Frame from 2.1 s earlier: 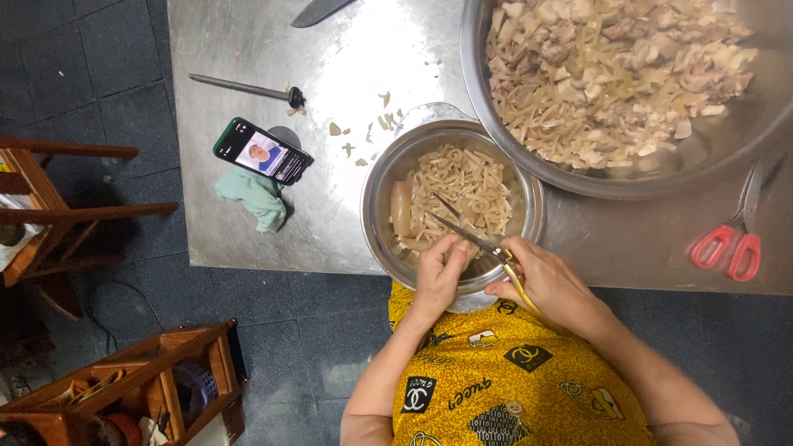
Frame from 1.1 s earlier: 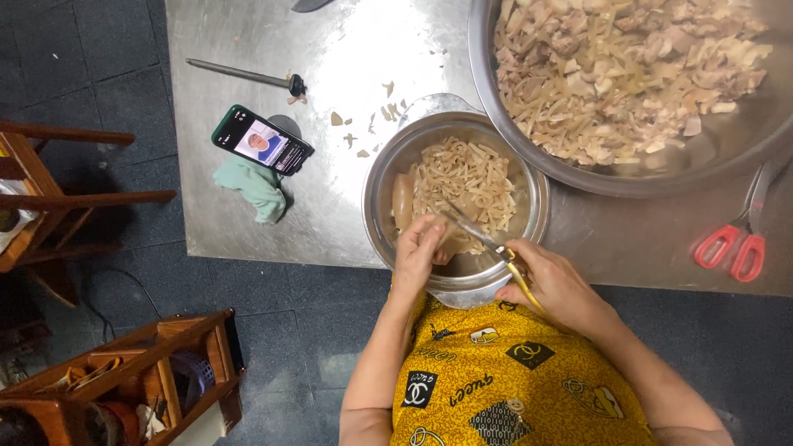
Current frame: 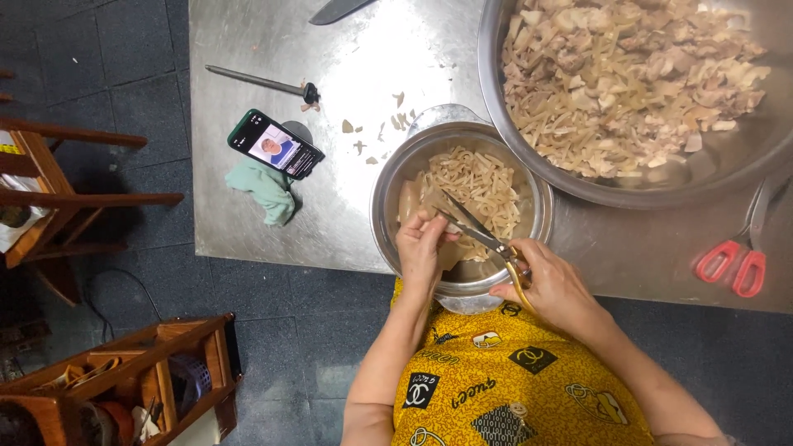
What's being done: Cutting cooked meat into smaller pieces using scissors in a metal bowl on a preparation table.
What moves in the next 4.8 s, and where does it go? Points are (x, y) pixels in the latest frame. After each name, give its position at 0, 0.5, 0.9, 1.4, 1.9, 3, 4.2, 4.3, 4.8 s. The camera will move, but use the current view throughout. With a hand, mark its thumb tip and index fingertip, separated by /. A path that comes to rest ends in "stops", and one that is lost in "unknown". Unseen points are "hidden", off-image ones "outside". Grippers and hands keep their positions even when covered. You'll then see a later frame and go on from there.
gold-handled scissors: (503, 250) (496, 253) (494, 260) (496, 262) (518, 264) (508, 258) (499, 261) stops
long strip of cooked pork skin: (444, 218) (452, 229) (456, 233) (456, 230) (464, 216) (450, 222) (453, 245) stops
left hand: (446, 213)/(443, 212) (444, 218)/(456, 239) (443, 220)/(452, 244) (451, 225)/(456, 245) (445, 229)/(441, 215) (436, 220)/(442, 213) (437, 226)/(444, 231) (441, 228)/(446, 236) (447, 231)/(452, 242)
right hand: (490, 292)/(509, 248) (488, 294)/(497, 255) (488, 295)/(499, 281) (494, 297)/(505, 284) (516, 300)/(519, 290) (499, 308)/(506, 260) (485, 313)/(499, 260) (483, 309)/(494, 257) (489, 296)/(499, 273)

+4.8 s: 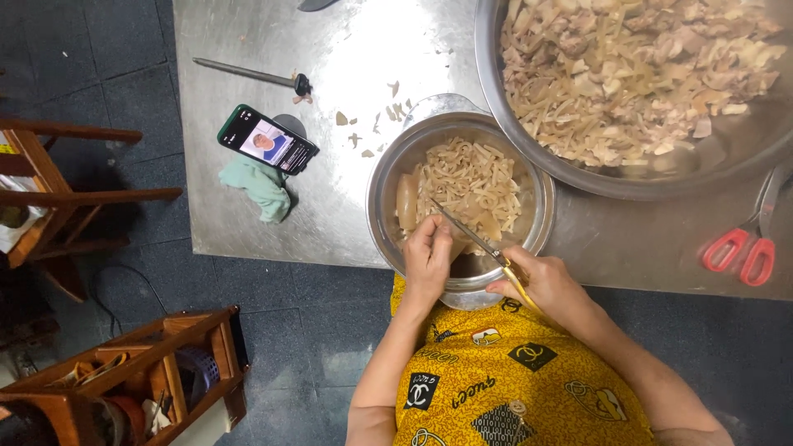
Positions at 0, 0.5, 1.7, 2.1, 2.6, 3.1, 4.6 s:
gold-handled scissors: (497, 256) (499, 252) (498, 248) (500, 252) (501, 254) (513, 250) (503, 254)
long strip of cooked pork skin: (456, 240) (453, 239) (457, 235) (452, 226) (457, 235) (450, 221) (444, 221)
left hand: (445, 225)/(451, 236) (436, 220)/(448, 223) (450, 228)/(447, 220) (443, 225)/(441, 216) (453, 232)/(452, 225) (440, 224)/(439, 213) (445, 230)/(419, 199)
right hand: (490, 290)/(499, 266) (485, 301)/(503, 247) (490, 292)/(501, 247) (493, 288)/(501, 263) (489, 297)/(503, 249) (500, 291)/(511, 250) (494, 286)/(506, 259)

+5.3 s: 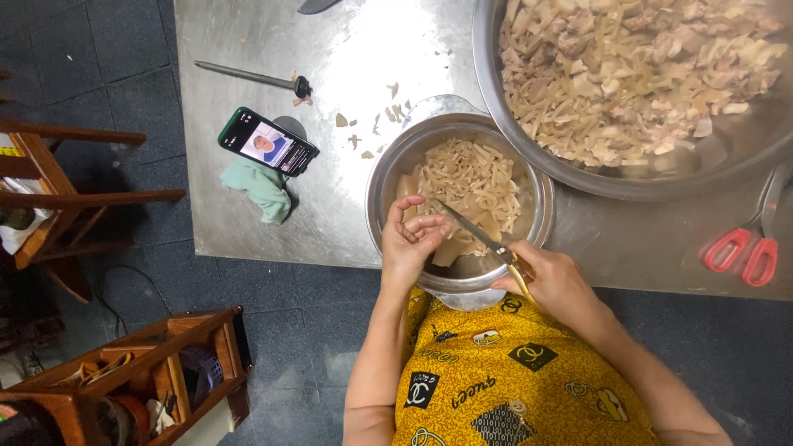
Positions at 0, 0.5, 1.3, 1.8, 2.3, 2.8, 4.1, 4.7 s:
gold-handled scissors: (504, 253) (504, 254) (506, 251) (534, 231) (539, 237) (504, 249) stops
flat piece of cooked pork skin: hidden hidden hidden hidden (482, 219) (442, 205) (453, 236) (457, 237)
left hand: (449, 230)/(421, 197) (450, 236)/(427, 201) (446, 226)/(424, 199) (465, 220)/(473, 210) (487, 218)/(481, 214) (430, 203)/(413, 186) (446, 228)/(448, 220) (449, 232)/(455, 226)
right hand: (496, 286)/(509, 259) (494, 284)/(509, 253) (495, 276)/(512, 243) (524, 276)/(525, 239) (527, 270)/(515, 242) (495, 302)/(509, 238) (492, 308)/(502, 245) (488, 297)/(500, 246)

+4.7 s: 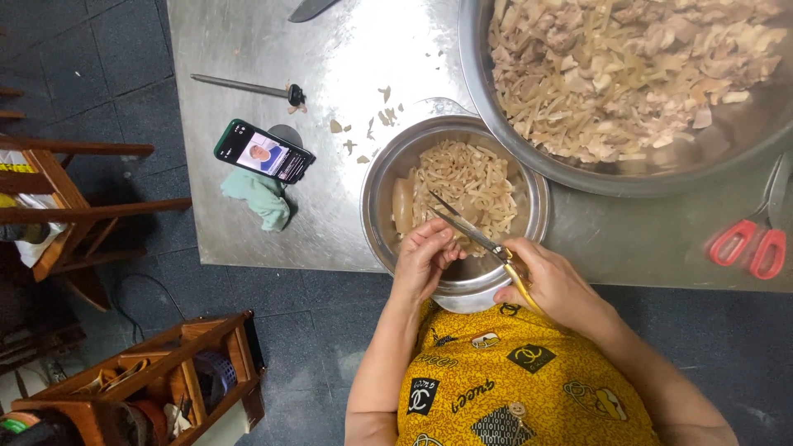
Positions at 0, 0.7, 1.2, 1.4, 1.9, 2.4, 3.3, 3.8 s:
right hand: (487, 298)/(498, 246) (491, 297)/(503, 254) (492, 298)/(502, 259) (495, 294)/(507, 264) (492, 298)/(503, 256) (493, 307)/(507, 247) (493, 307)/(507, 248) (502, 300)/(508, 265)

